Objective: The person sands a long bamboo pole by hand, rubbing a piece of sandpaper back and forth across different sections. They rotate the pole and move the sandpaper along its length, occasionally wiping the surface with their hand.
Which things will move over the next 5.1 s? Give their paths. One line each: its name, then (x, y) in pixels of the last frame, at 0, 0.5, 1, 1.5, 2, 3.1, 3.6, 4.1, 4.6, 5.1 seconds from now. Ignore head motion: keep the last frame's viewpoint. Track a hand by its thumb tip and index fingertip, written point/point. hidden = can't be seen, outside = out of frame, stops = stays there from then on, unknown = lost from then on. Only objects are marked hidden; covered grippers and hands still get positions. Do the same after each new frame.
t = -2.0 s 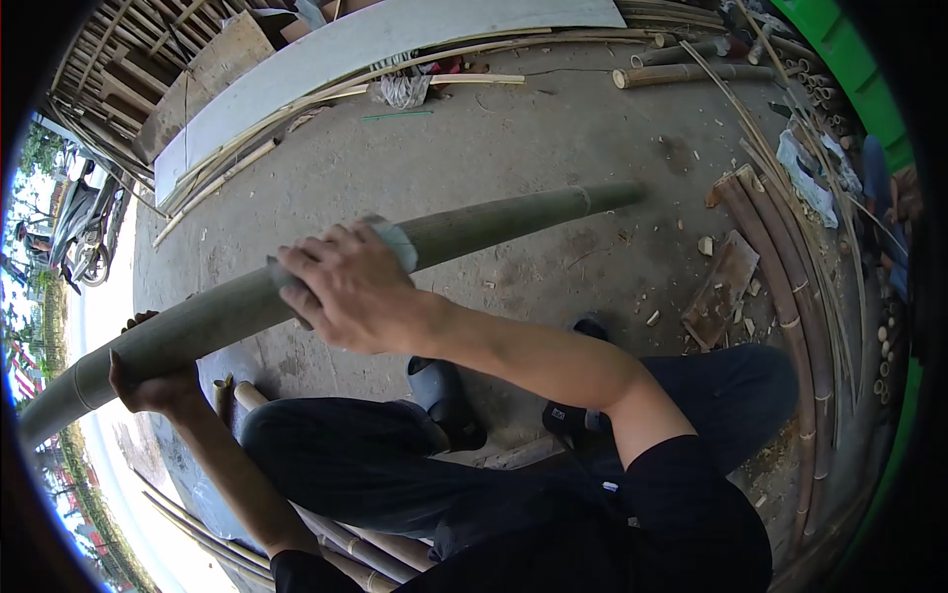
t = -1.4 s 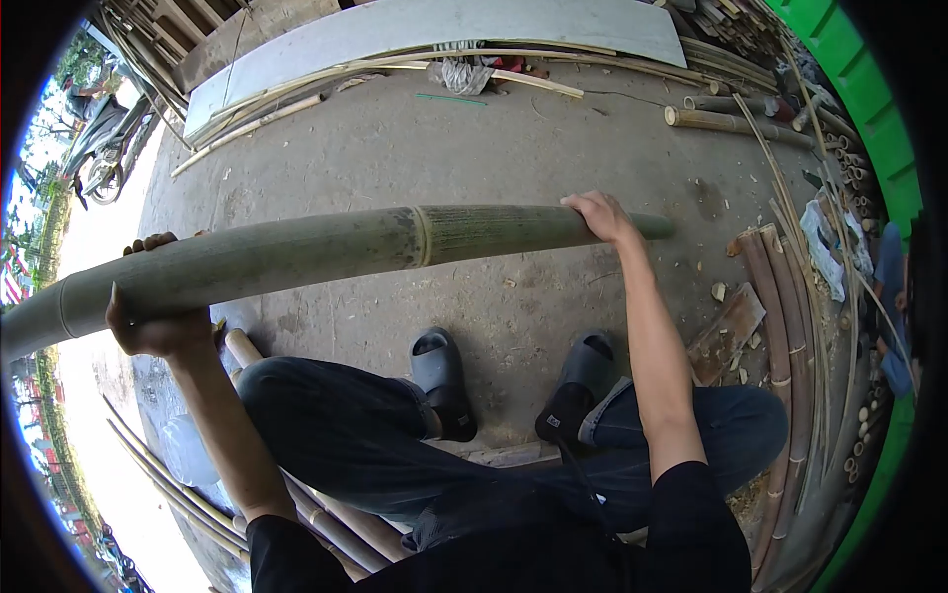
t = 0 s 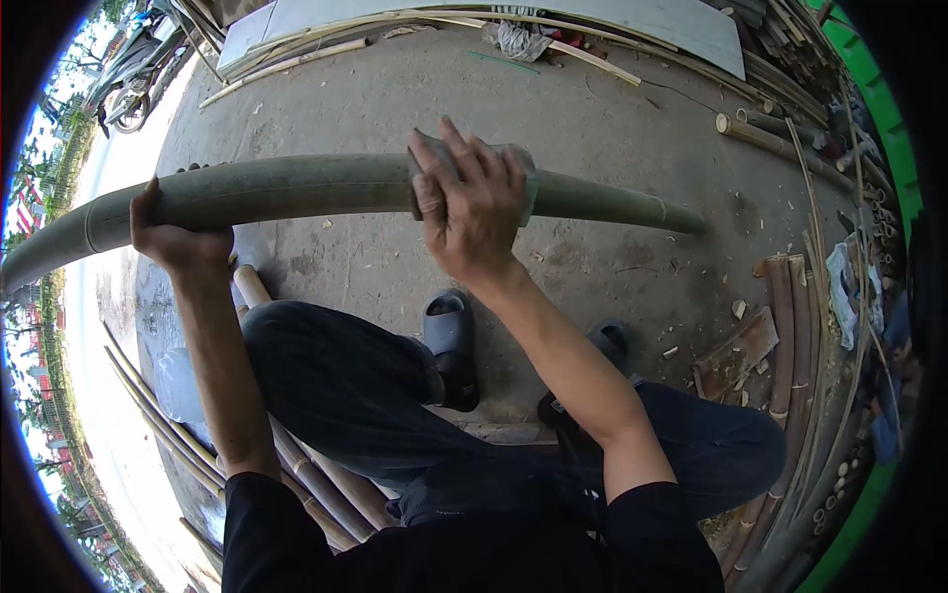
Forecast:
long green bamboo pole: (407, 184) (445, 188) (376, 178) (443, 184) (427, 196) (454, 208) (368, 184) (411, 183) (391, 182) (417, 190)
piece of sandpaper: (477, 181) (460, 170) (450, 163) (511, 180) (583, 205) hidden (437, 166) (721, 246) (563, 198) (723, 259)
left hand: (151, 187)/(171, 174) (150, 201)/(177, 172) (120, 212)/(147, 154) (108, 179)/(144, 141) (131, 175)/(158, 149) (120, 199)/(145, 158) (146, 163)/(171, 145) (152, 154)/(171, 146) (172, 158)/(183, 166) (163, 165)/(175, 163)
right hand: (418, 185)/(419, 139) (625, 179)/(617, 182) (392, 150)/(408, 174) (639, 196)/(629, 209) (502, 172)/(513, 206) (674, 221)/(660, 224) (380, 191)/(392, 144) (641, 207)/(632, 199) (487, 205)/(489, 166) (731, 263)/(705, 251)

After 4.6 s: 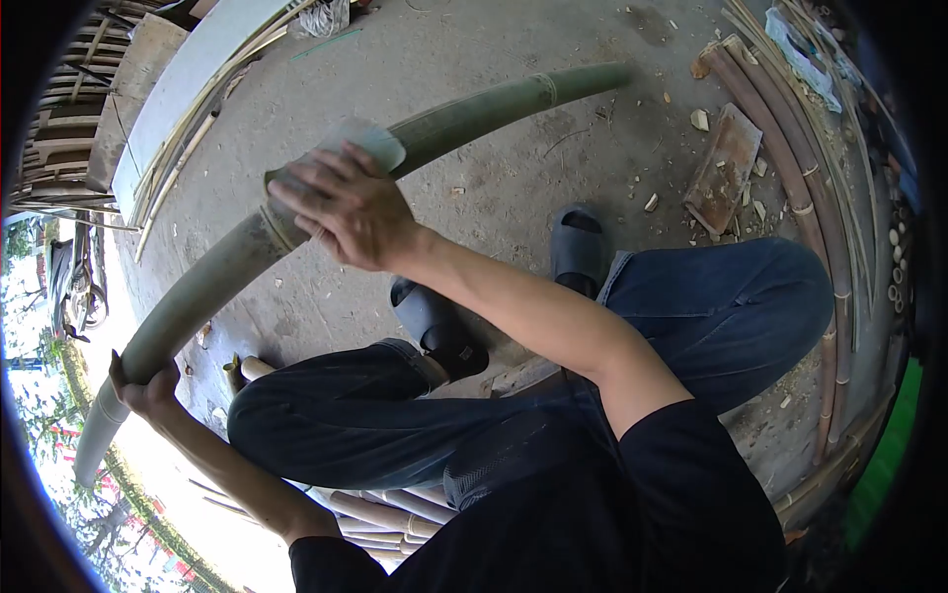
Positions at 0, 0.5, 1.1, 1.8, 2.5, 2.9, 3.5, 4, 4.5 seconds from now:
long green bamboo pole: (277, 227) (292, 222) (285, 221) (287, 220) (290, 224) (295, 221) (292, 221) (279, 230) (294, 238)
piece of sandpaper: (344, 160) (595, 80) (532, 151) stops
left hand: (113, 349)/(126, 344) (109, 360)/(117, 350) (109, 352)/(118, 344) (110, 352)/(119, 344) (114, 353)/(126, 345) (114, 355)/(124, 346) (113, 354)/(122, 344) (103, 375)/(110, 347) (109, 431)/(97, 383)
right hand: (306, 213)/(289, 177) (645, 78)/(612, 82) (526, 103)/(542, 73) (471, 128)/(486, 87) (384, 179)/(364, 137) (440, 147)/(429, 103) (435, 158)/(426, 112) (303, 245)/(274, 191) (426, 215)/(399, 185)

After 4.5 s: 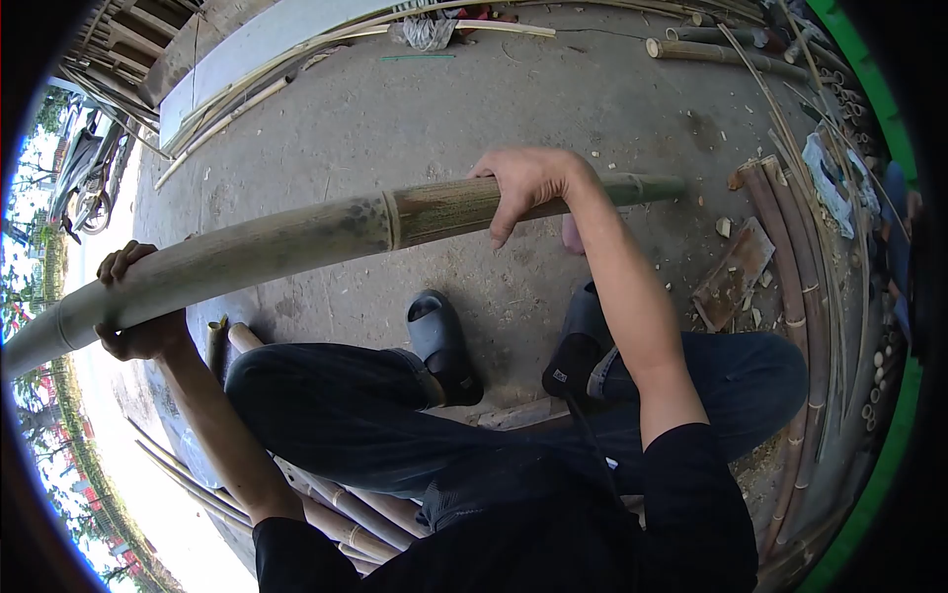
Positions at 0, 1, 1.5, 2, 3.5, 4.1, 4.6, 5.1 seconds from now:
long green bamboo pole: (391, 219) (370, 195) (371, 196) (371, 197) (379, 196) (391, 206) (383, 203) (345, 217)
piece of sandpaper: (627, 219) (627, 219) (623, 222) (482, 176) (601, 139) (614, 139) (540, 145) (413, 190)
left hand: (100, 330)/(106, 275) (93, 296)/(111, 252) (97, 287)/(115, 251) (99, 284)/(118, 253) (106, 276)/(126, 254) (100, 316)/(113, 267) (105, 301)/(122, 259) (101, 337)/(99, 266)
right hand: (503, 243)/(480, 210) (595, 200)/(640, 208) (613, 215)/(627, 213) (461, 209)/(430, 170) (590, 169)/(596, 135) (570, 136)/(567, 153) (475, 159)/(471, 158) (344, 190)/(365, 193)

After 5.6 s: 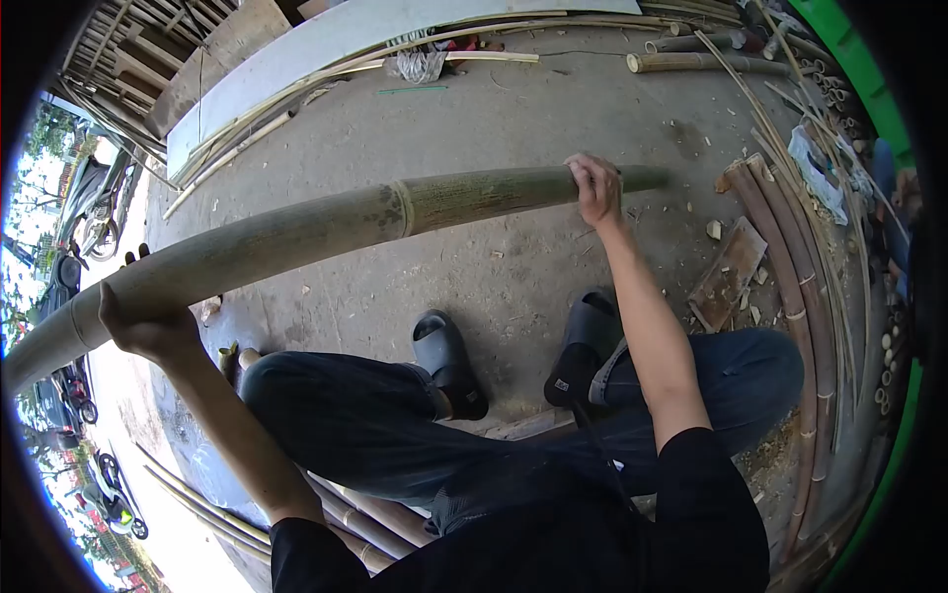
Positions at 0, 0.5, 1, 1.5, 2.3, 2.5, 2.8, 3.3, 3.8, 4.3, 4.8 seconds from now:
long green bamboo pole: (403, 208) (394, 214) (353, 224) (392, 218) (398, 231) (345, 266) (390, 215) (376, 225) (393, 222) (403, 242) (399, 232)
piece of sandpaper: (595, 181) (563, 190) (411, 207) (469, 195) (524, 193) (511, 207) (528, 161) (434, 199) (535, 175) hidden hidden
left hand: (104, 301)/(124, 257) (118, 306)/(129, 258) (123, 306)/(133, 257) (123, 321)/(125, 268) (113, 301)/(123, 271) (93, 382)/(77, 329) (106, 351)/(101, 299) (112, 330)/(120, 286) (119, 328)/(124, 283) (121, 357)/(115, 303) (109, 333)/(107, 277)
right hand: (573, 163)/(566, 169) (528, 206)/(536, 170) (380, 227)/(372, 193) (448, 181)/(453, 198) (496, 182)/(520, 202) (462, 189)/(489, 215) (483, 140)/(497, 168) (374, 198)/(403, 210) (478, 171)/(492, 196) (560, 200)/(562, 211) (591, 180)/(596, 195)

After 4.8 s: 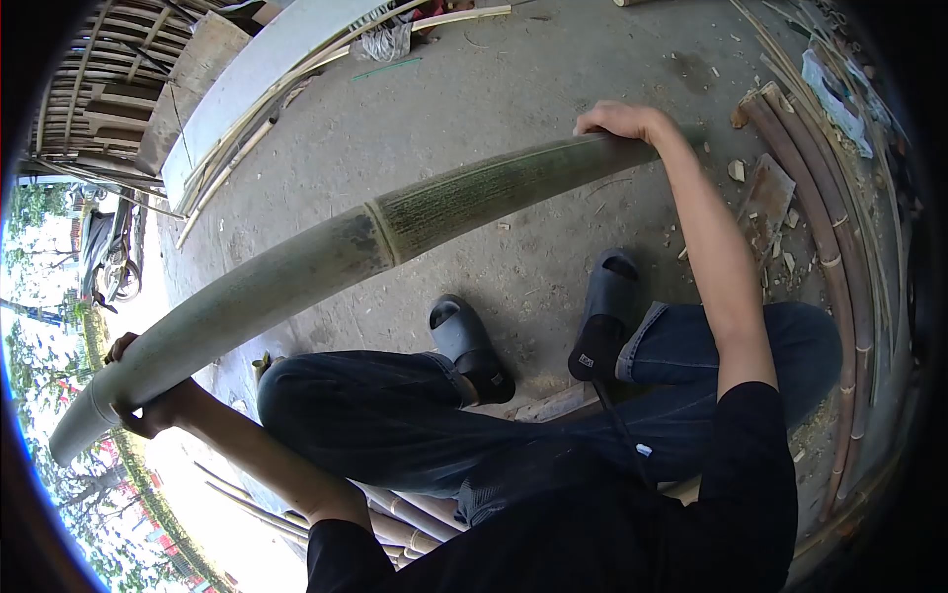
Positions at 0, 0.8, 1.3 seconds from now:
long green bamboo pole: (382, 233) (394, 204) (370, 217)
piece of sandpaper: hidden (450, 167) (404, 197)
left hand: (128, 405)/(114, 354) (134, 373)/(139, 326) (141, 364)/(150, 326)
right hand: (585, 137)/(594, 152) (374, 179)/(403, 194) (346, 226)/(337, 191)

